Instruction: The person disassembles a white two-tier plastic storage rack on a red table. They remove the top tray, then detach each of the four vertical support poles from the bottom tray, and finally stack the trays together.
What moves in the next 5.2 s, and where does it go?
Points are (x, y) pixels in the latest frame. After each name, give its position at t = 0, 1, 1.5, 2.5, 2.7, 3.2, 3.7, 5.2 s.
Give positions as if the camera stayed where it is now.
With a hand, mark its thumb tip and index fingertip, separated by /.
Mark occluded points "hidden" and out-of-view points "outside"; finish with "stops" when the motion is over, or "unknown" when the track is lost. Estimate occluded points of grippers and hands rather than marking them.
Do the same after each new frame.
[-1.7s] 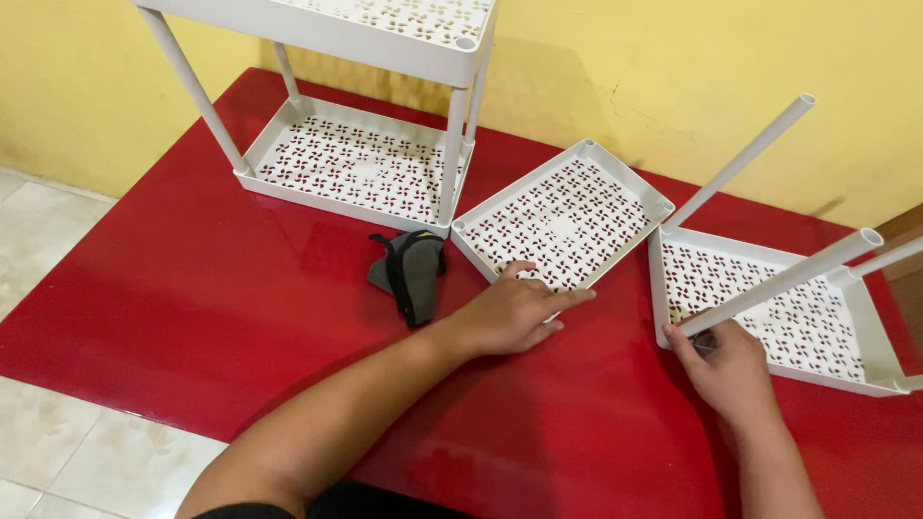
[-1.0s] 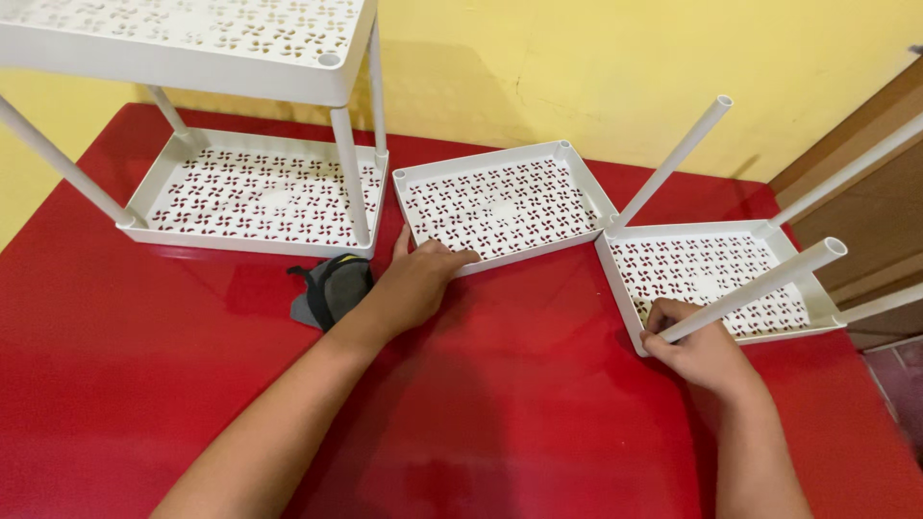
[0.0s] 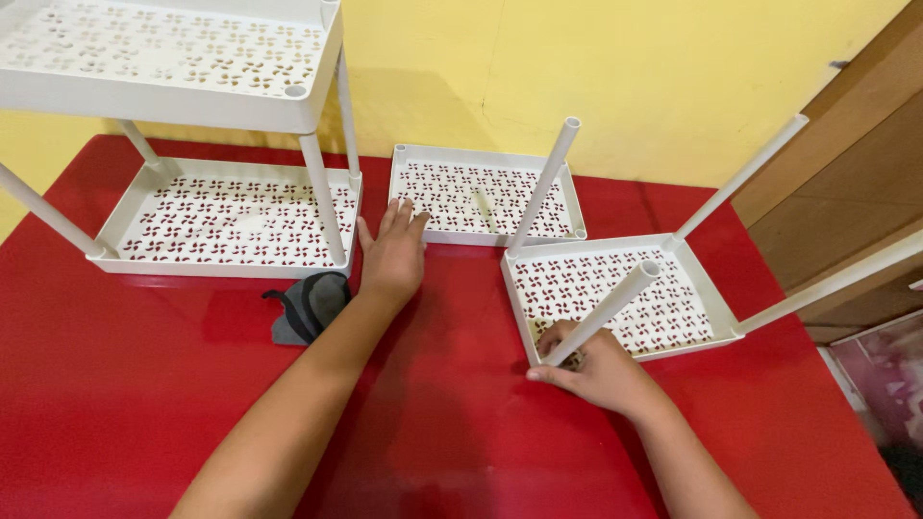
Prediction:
white perforated tray with poles: (620, 300) (539, 307) (536, 308) (540, 308) (539, 307) (541, 307) (538, 306) (548, 305)
white plastic pole: (601, 314) (492, 292) (492, 293) (489, 291) (485, 292) (484, 294) (483, 290) (463, 287)
white plastic pole: (836, 281) (747, 316) stops
left hand: (419, 242)/(426, 216) (460, 354)/(464, 335) (467, 352)/(456, 334) (454, 353)/(456, 335) (456, 353)/(452, 339) (461, 352)/(450, 332) (451, 355)/(454, 321) (449, 354)/(456, 327)
right hand: (530, 375)/(544, 359) (461, 362)/(462, 345) (461, 363)/(455, 347) (455, 363)/(452, 345) (450, 363)/(455, 349) (451, 361)/(449, 340) (452, 365)/(454, 341) (449, 357)/(459, 349)

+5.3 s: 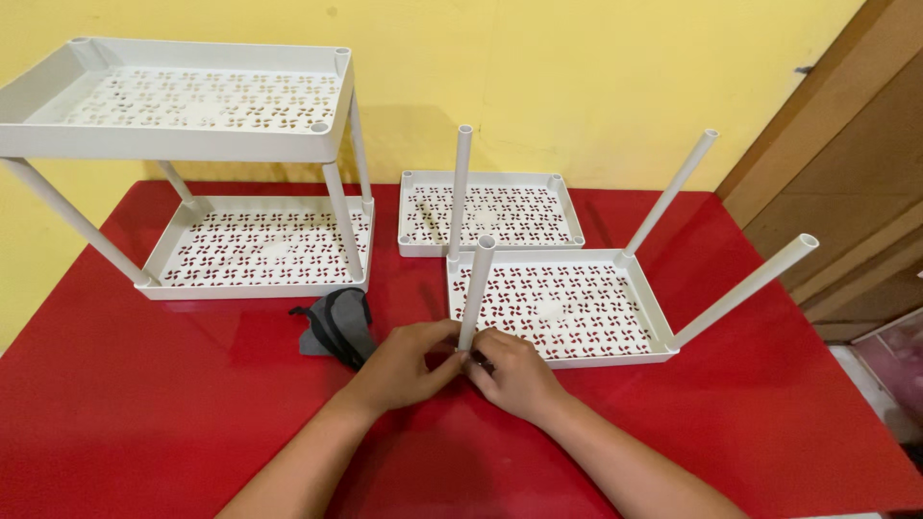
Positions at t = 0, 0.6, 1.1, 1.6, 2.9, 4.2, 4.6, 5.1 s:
white plastic pole: (475, 296) (471, 297) (475, 294) (475, 298) (491, 308) (484, 303) (492, 302) (494, 296)
left hand: (466, 356)/(474, 334) (469, 360)/(472, 340) (469, 358)/(470, 339) (469, 362)/(467, 329) (469, 512)/(465, 501) (470, 435)/(467, 434) (478, 346)/(462, 305) (488, 349)/(481, 327)

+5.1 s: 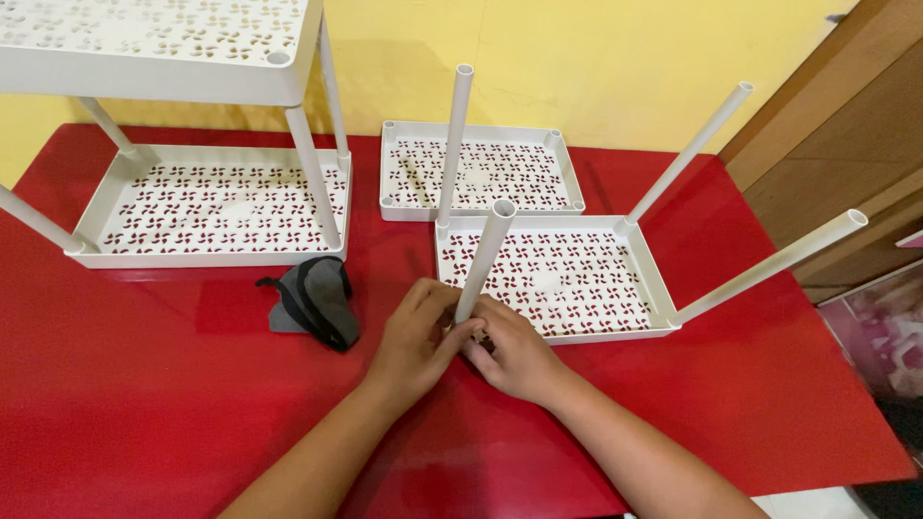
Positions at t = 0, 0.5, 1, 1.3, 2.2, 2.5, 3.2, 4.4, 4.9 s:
white perforated tray with poles: (549, 280) (553, 280) (517, 284) (505, 280) stops
white plastic pole: (483, 264) (524, 222) (542, 174) (663, 192) (734, 142) (601, 205) (599, 229) (601, 216) (601, 216)
white plastic pole: (769, 267) (769, 267) (769, 267) (769, 267) (769, 267) (769, 267) (769, 267) (733, 237) (729, 243)
left hand: (477, 324)/(469, 298) (480, 328)/(470, 287) (457, 356)/(443, 322) (451, 351)/(439, 312) (429, 312)/(420, 301) (431, 312)/(425, 298) (441, 322)/(435, 306) (474, 345)/(465, 305) (475, 344)/(466, 305)
right hand: (467, 345)/(460, 323) (481, 319)/(483, 289) (545, 296)/(560, 261) (588, 282)/(610, 259) (666, 243)/(680, 228) (612, 260)/(619, 249) (618, 256)/(614, 239) (618, 323)/(626, 312) (619, 323)/(628, 317)

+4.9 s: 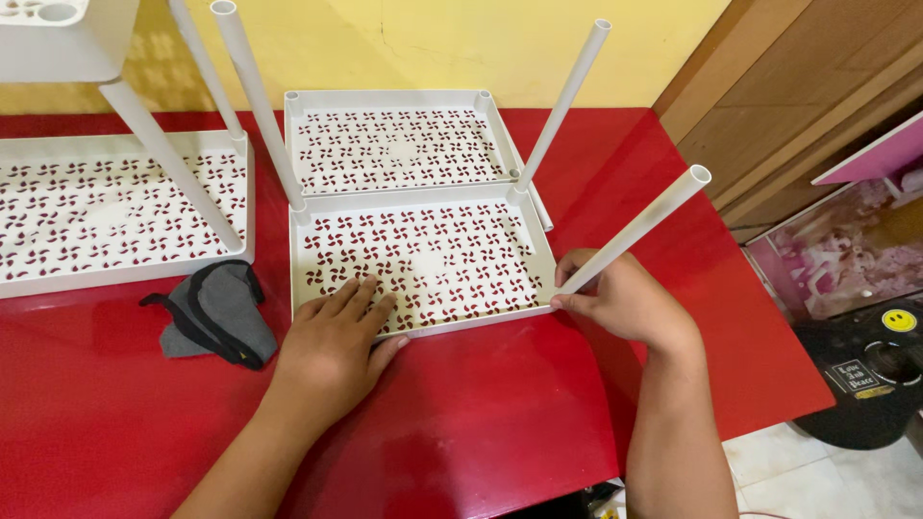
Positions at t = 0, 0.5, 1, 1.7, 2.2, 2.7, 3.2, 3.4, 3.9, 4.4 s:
white plastic pole: (632, 235) (627, 239) (636, 233) (639, 241) (648, 249) (694, 256) (695, 225) (681, 216) (656, 205) (642, 207)
left hand: (402, 338)/(389, 296) (400, 336)/(386, 295) (401, 336)/(386, 294) (400, 337)/(387, 295) (402, 337)/(386, 296) (468, 328)/(451, 271) (522, 320)/(526, 278) stops
right hand: (553, 300)/(562, 293) (554, 296)/(550, 270) (547, 288)/(575, 293) (549, 290)/(575, 292) (549, 292)/(564, 292) (550, 293)/(564, 282) (553, 293)/(565, 282) (553, 293)/(565, 285) (557, 281)/(576, 269) (560, 279)/(576, 272)

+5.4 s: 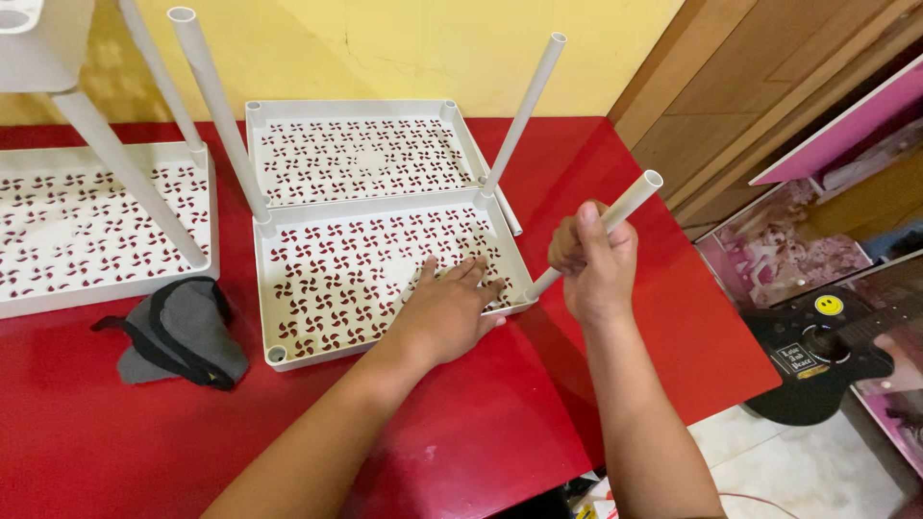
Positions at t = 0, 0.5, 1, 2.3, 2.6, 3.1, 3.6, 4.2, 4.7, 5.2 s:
right hand: (589, 207)/(593, 247) (590, 230)/(605, 243) (598, 224)/(602, 243) (654, 211)/(612, 210) (687, 197)/(615, 222) (674, 176)/(623, 234) (614, 216)/(587, 212) (643, 216)/(596, 233) (673, 206)/(606, 251) (649, 206)/(592, 243)

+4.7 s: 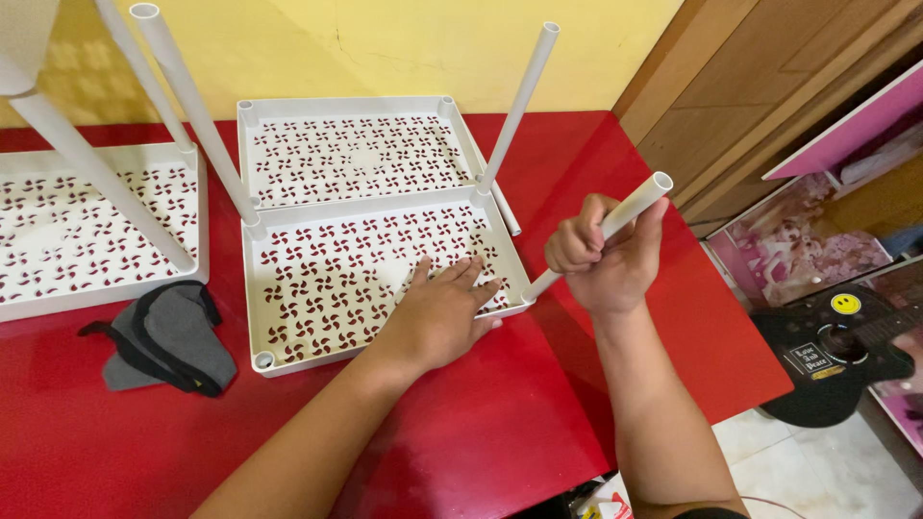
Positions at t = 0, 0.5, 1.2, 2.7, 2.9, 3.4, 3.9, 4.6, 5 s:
right hand: (674, 203)/(604, 251) (648, 203)/(589, 242) (537, 293)/(543, 281) (595, 246)/(609, 257) (606, 222)/(598, 245) (551, 276)/(550, 269) (614, 229)/(598, 205) (634, 207)/(609, 188) (639, 206)/(600, 180)

